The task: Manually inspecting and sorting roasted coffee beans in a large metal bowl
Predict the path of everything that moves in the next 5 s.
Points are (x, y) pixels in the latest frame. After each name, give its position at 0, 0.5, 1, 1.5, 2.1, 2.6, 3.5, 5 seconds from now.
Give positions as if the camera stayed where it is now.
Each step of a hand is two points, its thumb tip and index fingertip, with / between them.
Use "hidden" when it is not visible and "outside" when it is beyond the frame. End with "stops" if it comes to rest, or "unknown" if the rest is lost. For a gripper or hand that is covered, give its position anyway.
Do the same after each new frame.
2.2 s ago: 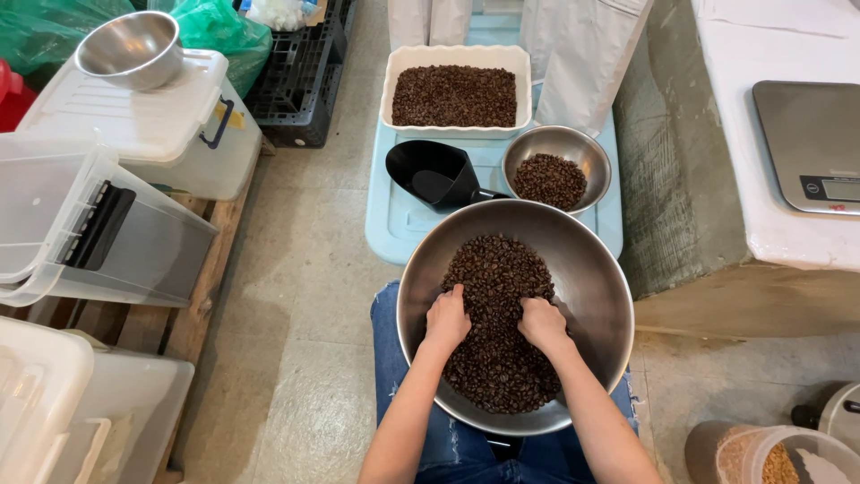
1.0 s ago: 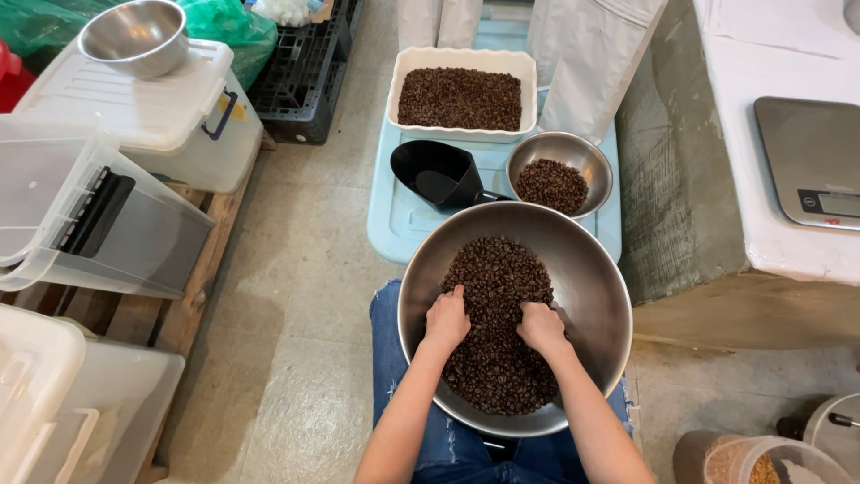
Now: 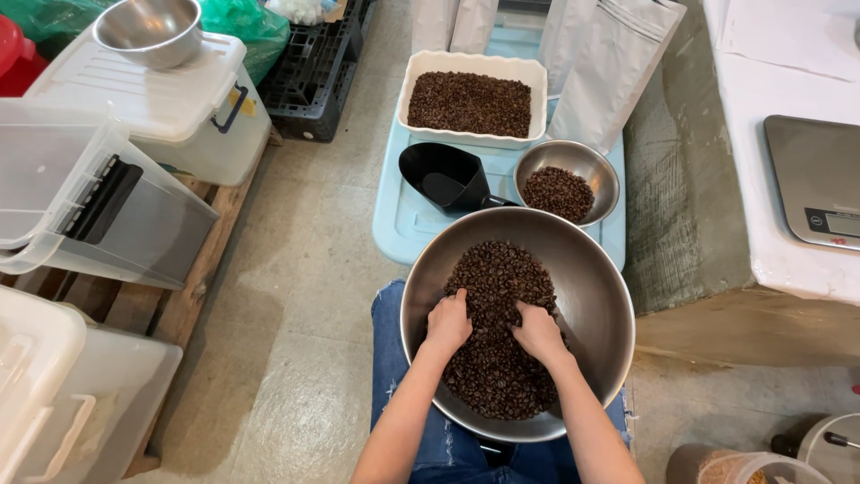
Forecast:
left hand: (465, 321)/(460, 295) (461, 320)/(458, 294) (460, 322)/(457, 296) (460, 322)/(457, 297) (461, 319)/(459, 294) (475, 317)/(478, 294) (492, 334)/(470, 290) (459, 305)/(465, 290)
right hand: (516, 330)/(518, 307) (491, 330)/(494, 306) (491, 344)/(495, 310) (495, 349)/(497, 314) (511, 343)/(498, 313) (509, 324)/(503, 304) (494, 312)/(517, 297) (526, 318)/(524, 306)

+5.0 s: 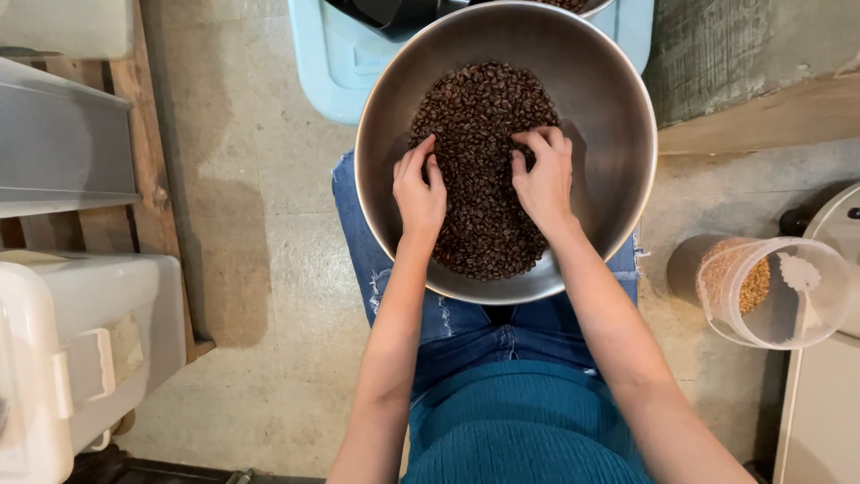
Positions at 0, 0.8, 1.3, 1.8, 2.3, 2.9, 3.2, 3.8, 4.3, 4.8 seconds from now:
left hand: (430, 159)/(434, 138) (425, 161)/(426, 147) (425, 161)/(428, 150) (428, 167)/(429, 150) (427, 174)/(427, 150) (430, 179)/(428, 149) (430, 178)/(427, 150) (423, 172)/(428, 150) (427, 162)/(426, 148) (428, 164)/(427, 150)
right hand: (518, 155)/(515, 139) (471, 121)/(472, 111) (488, 115)/(487, 114) unknown

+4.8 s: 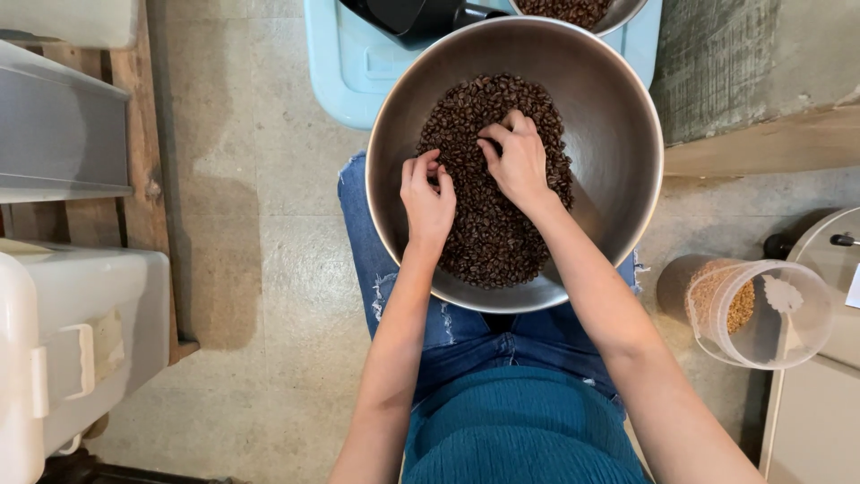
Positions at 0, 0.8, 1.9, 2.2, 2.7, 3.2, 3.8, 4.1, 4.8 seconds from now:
pile of roasted coffee beans: (492, 179) (499, 177) (502, 175) (501, 176) (502, 177) (503, 177) (503, 178) (499, 193) (501, 197)
left hand: (440, 171)/(439, 156) (438, 171)/(439, 151) (433, 173)/(443, 156) (434, 172)/(444, 157) (438, 171)/(447, 157) (439, 172)/(447, 157) (443, 174)/(445, 158) (446, 183)/(448, 166) (479, 187)/(457, 155)
right hand: (483, 142)/(483, 138) outside (487, 253)/(479, 228) (528, 242)/(519, 222) (555, 199)/(548, 187) (526, 186)/(523, 178) (504, 181)/(502, 172) (519, 178)/(510, 171) (577, 127)/(594, 96)

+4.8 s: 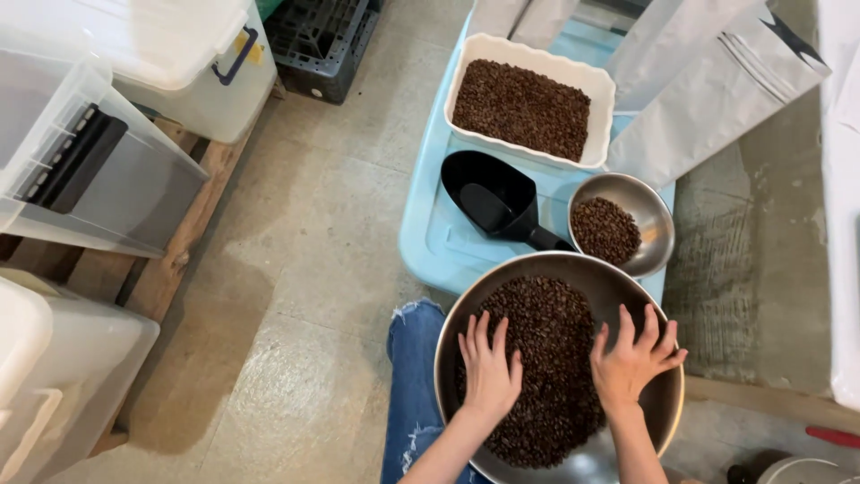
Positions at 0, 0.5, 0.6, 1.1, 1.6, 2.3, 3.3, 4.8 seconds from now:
left hand: (517, 354)/(504, 321) (516, 367)/(495, 330) (515, 366)/(494, 329) (515, 371)/(490, 332) (519, 375)/(497, 335) (513, 379)/(506, 342) (508, 385)/(509, 345) (507, 383)/(511, 341)
right hand: (607, 327)/(625, 310) (568, 342)/(590, 318) (564, 343)/(585, 318) (552, 343)/(563, 326) (548, 343)/(552, 337) (537, 346)/(546, 342) (529, 350)/(535, 340) (526, 347)/(533, 338)

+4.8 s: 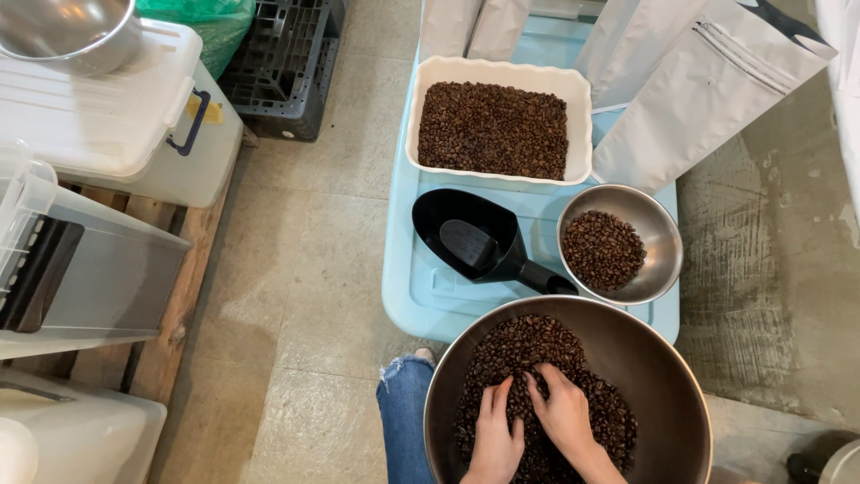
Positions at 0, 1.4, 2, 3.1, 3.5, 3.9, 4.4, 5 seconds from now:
pile of roasted coffee beans: (536, 398) (534, 371) (531, 374) (540, 382) (537, 395) (540, 392) stops
left hand: (515, 427)/(513, 381) (519, 420)/(483, 367) (503, 339)/(473, 323) (529, 336)/(499, 339) (520, 342)/(495, 347) (499, 353)/(509, 349) (507, 352)/(489, 340) (508, 356)/(488, 341)
right hand: (532, 383)/(538, 371) (540, 415)/(545, 390) (598, 352)/(590, 340) (546, 339)/(549, 330) (551, 347)/(555, 350) (674, 292)/(679, 286) (582, 370)/(599, 353) (514, 442)/(511, 406)

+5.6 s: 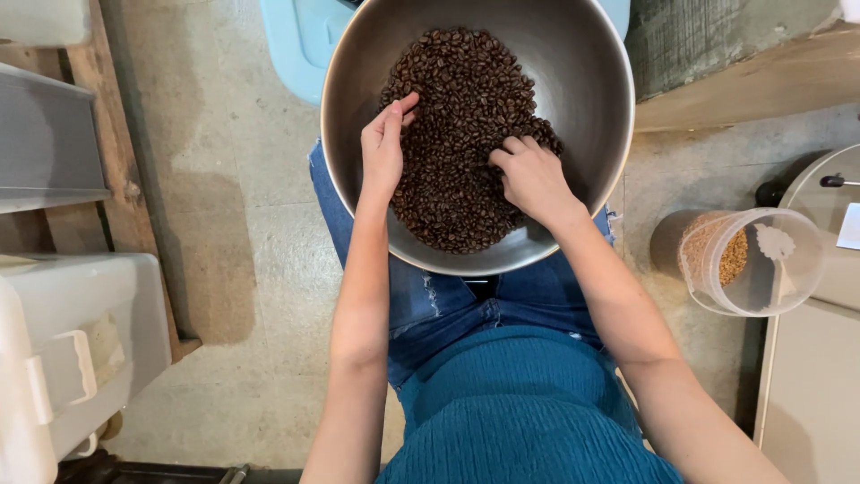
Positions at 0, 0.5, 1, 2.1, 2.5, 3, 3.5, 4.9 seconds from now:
large steel mixing bowl: (477, 121) (477, 121) (477, 121) (495, 138) (484, 137) stops
pile of roasted coffee beans: (464, 138) (460, 142) (462, 143) (476, 155) stops
left hand: (397, 104)/(416, 94) (396, 107)/(405, 83) (400, 111)/(398, 77) (411, 86)/(432, 21) (419, 98)/(436, 27) (416, 101)/(430, 31) (418, 100)/(420, 32) (427, 92)/(421, 34)
right hand: (508, 178)/(495, 161) (480, 131)/(473, 127) (472, 119)/(473, 114) outside outside outside outside outside

